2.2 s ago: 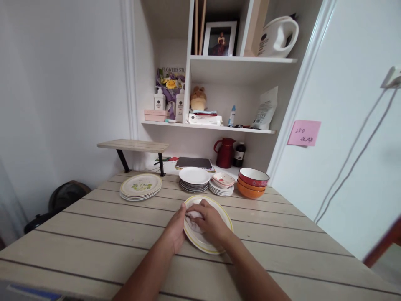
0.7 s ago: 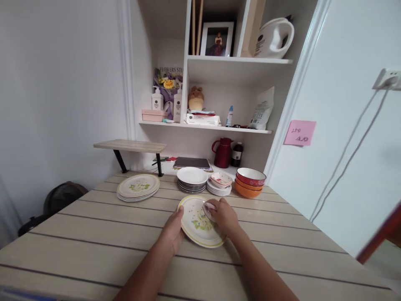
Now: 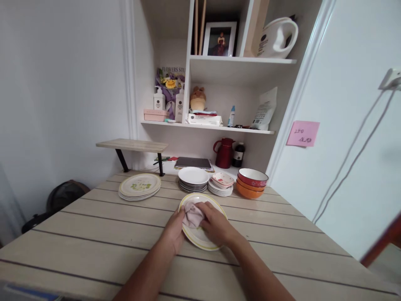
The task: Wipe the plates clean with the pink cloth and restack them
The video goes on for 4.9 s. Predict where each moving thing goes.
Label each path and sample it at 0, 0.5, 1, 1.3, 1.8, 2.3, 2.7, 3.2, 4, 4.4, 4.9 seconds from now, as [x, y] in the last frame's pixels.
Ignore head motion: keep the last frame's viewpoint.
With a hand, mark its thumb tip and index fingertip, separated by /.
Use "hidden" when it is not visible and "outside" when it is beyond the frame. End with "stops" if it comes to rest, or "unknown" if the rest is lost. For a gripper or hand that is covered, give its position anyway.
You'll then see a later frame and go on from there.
pink cloth: [193, 215] [193, 210] [193, 205] [213, 209] [193, 212] [207, 220] [194, 207] [212, 222] [214, 216] [198, 217] [209, 208]
right hand: [204, 224]/[193, 208] [203, 227]/[197, 195] [198, 212]/[195, 207] [220, 215]/[216, 210] [195, 219]/[196, 213] [210, 228]/[209, 222] [196, 212]/[197, 208] [217, 231]/[213, 223] [220, 223]/[217, 216] [203, 225]/[201, 218] [213, 212]/[213, 209]

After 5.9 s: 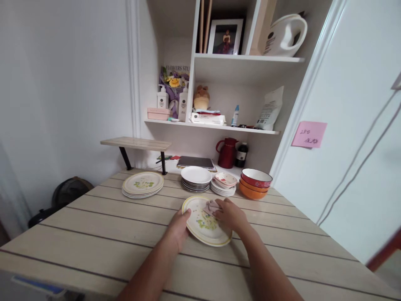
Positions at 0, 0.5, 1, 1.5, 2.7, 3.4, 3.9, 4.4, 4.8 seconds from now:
pink cloth: [213, 207] [204, 222] [211, 207] [202, 219] [197, 207] [209, 224] [190, 203] [214, 211] [198, 220]
left hand: [193, 210]/[195, 206] [194, 210]/[196, 206] [194, 211]/[195, 207] [194, 211]/[196, 207] [195, 211]/[195, 206] [191, 209]/[195, 207] [189, 204]/[195, 202] [190, 209]/[193, 204] [183, 203]/[198, 206]
right hand: [217, 214]/[216, 210] [211, 231]/[206, 224] [215, 214]/[214, 209] [208, 228]/[204, 220] [203, 213]/[200, 208] [218, 234]/[211, 228] [196, 206]/[192, 204] [221, 216]/[219, 214] [206, 227]/[201, 224]

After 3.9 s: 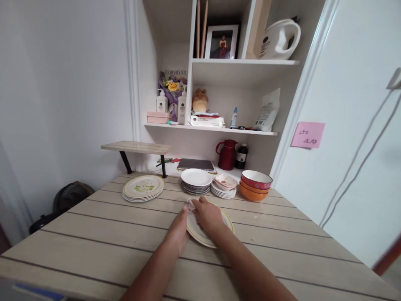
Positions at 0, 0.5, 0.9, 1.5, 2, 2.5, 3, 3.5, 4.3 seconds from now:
pink cloth: [191, 206] [215, 214] [199, 222] [208, 204] [199, 197] [201, 200] [222, 217] [197, 238] [211, 208]
left hand: [189, 206]/[196, 205] [191, 211]/[193, 207] [184, 206]/[199, 209] [188, 208]/[193, 207] [197, 212]/[196, 204] [195, 212]/[195, 206] [192, 211]/[193, 207] [187, 207]/[198, 207] [188, 205]/[196, 205]
right hand: [197, 209]/[193, 207] [222, 219]/[220, 217] [207, 230]/[202, 227] [214, 209]/[210, 205] [205, 205]/[199, 194] [208, 208]/[202, 201] [228, 225]/[225, 217] [201, 247]/[199, 238] [218, 214]/[212, 208]

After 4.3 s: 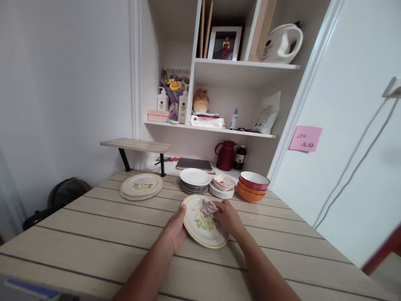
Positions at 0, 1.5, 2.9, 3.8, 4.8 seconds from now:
pink cloth: [209, 208] [203, 213] [203, 214] [201, 216] [211, 204]
left hand: [187, 205]/[194, 205] [189, 209]/[192, 207] [195, 218]/[195, 206] [192, 224]/[196, 208] [188, 223]/[192, 209]
right hand: [216, 214]/[210, 208] [209, 218]/[201, 209] [212, 224]/[199, 211] [212, 224]/[198, 211] [212, 205]/[210, 194]

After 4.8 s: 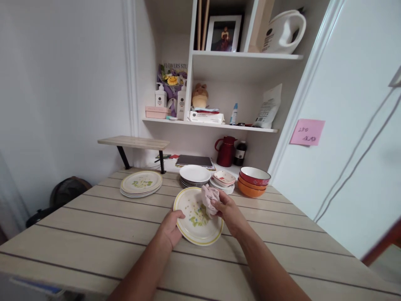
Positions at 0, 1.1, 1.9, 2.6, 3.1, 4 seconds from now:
pink cloth: [210, 200] [204, 209] [203, 211] stops
right hand: [211, 201]/[209, 190] [214, 215]/[206, 205] [211, 220]/[202, 207] [211, 223]/[201, 211] [212, 224]/[204, 215] [209, 223]/[204, 215]

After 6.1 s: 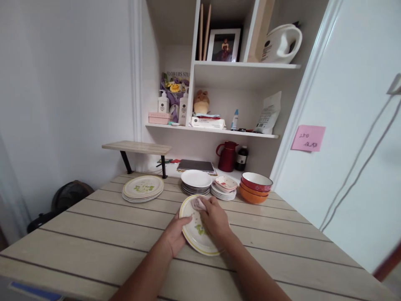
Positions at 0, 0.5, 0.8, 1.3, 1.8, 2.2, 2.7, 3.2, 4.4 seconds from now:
pink cloth: [199, 205] [198, 231] [213, 221] [212, 206] [193, 205] [192, 211] [216, 221] [194, 209] [211, 209]
left hand: [196, 219]/[195, 205] [186, 205]/[198, 206] [185, 205]/[193, 205] [189, 207]/[193, 203] stops
right hand: [204, 211]/[199, 200] [208, 241]/[191, 234] [222, 229]/[209, 224] [215, 213]/[208, 201] [194, 217]/[187, 207] [196, 219]/[188, 205] [224, 231]/[216, 220] [203, 218]/[196, 208] [218, 216]/[212, 207]

